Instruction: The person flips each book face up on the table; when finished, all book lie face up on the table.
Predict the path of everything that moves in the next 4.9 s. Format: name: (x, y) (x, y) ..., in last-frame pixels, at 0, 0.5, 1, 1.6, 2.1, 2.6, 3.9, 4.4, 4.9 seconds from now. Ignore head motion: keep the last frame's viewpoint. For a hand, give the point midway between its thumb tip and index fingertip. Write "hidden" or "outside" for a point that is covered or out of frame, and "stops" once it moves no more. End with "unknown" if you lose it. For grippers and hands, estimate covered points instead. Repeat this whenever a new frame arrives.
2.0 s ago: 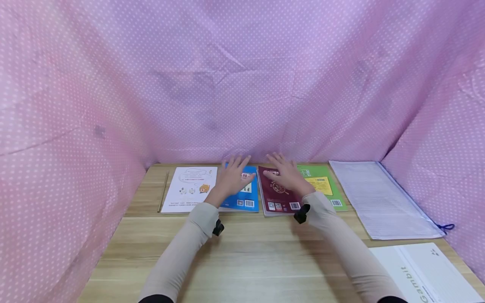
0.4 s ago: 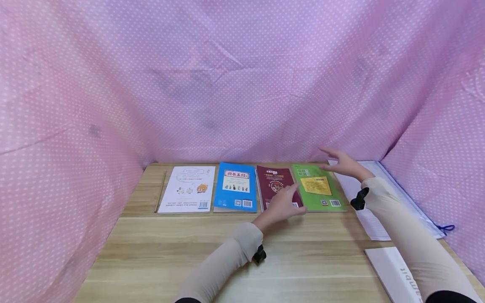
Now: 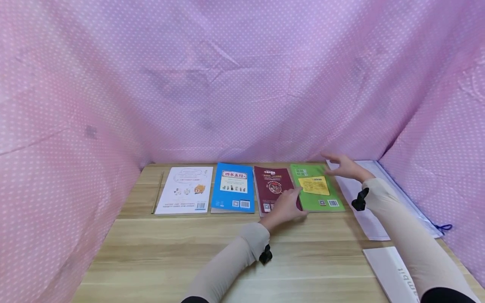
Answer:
right hand: (323, 164) (326, 170) stops

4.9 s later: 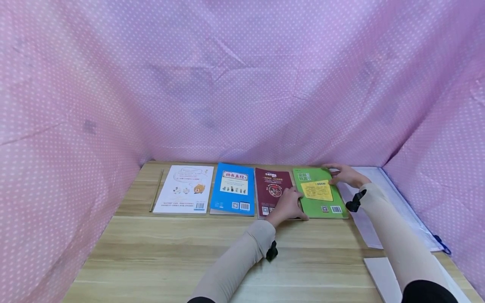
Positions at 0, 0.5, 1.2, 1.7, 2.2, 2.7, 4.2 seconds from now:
green children's book: (319, 192) (320, 190) (320, 186) (319, 185) (315, 184) (312, 185) (307, 185)
left hand: (307, 210) (307, 210) (308, 212) (311, 211) (314, 211) (318, 196) (311, 186)
right hand: (327, 176) (331, 169) (328, 158) (324, 156) (317, 155) (313, 154) (307, 162)

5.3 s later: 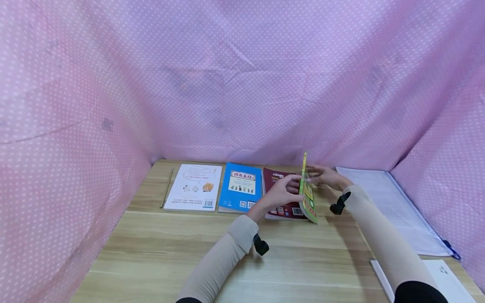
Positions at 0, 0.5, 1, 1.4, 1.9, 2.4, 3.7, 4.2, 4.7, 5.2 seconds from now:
green children's book: (307, 189) (308, 190) (314, 192) (317, 193) (320, 195) stops
left hand: (304, 188) (303, 189) (308, 191) (309, 194) (308, 201) (310, 209) stops
right hand: (306, 174) (306, 174) (312, 176) (316, 178) (322, 182) (327, 184) stops

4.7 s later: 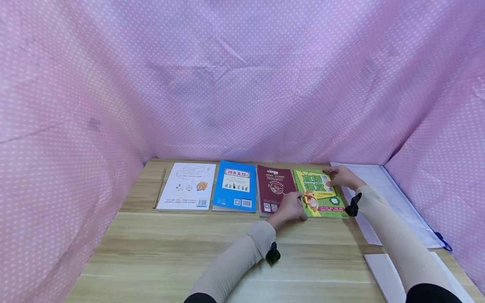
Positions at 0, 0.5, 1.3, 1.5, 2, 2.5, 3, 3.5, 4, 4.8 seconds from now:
left hand: (305, 208) (305, 208) (285, 205) (278, 206) (268, 211) (264, 212) stops
right hand: (326, 178) (325, 179) (310, 174) (303, 174) (293, 175) (291, 175) (289, 175) stops

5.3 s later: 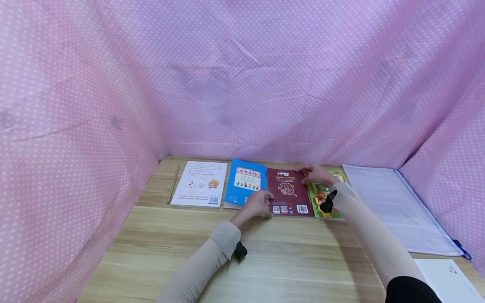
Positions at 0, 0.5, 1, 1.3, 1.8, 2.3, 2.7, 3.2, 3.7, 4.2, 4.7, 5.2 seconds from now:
right hand: (298, 177) (298, 177) (298, 176) (299, 177) (301, 176) (301, 176) (301, 174) (302, 172) (302, 170) (302, 167) (303, 165) (300, 160)

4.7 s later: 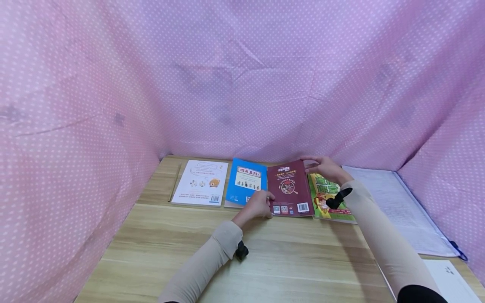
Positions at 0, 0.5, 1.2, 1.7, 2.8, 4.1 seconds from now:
right hand: (303, 165) (301, 161) (295, 158) (292, 158) (285, 155) (285, 153)

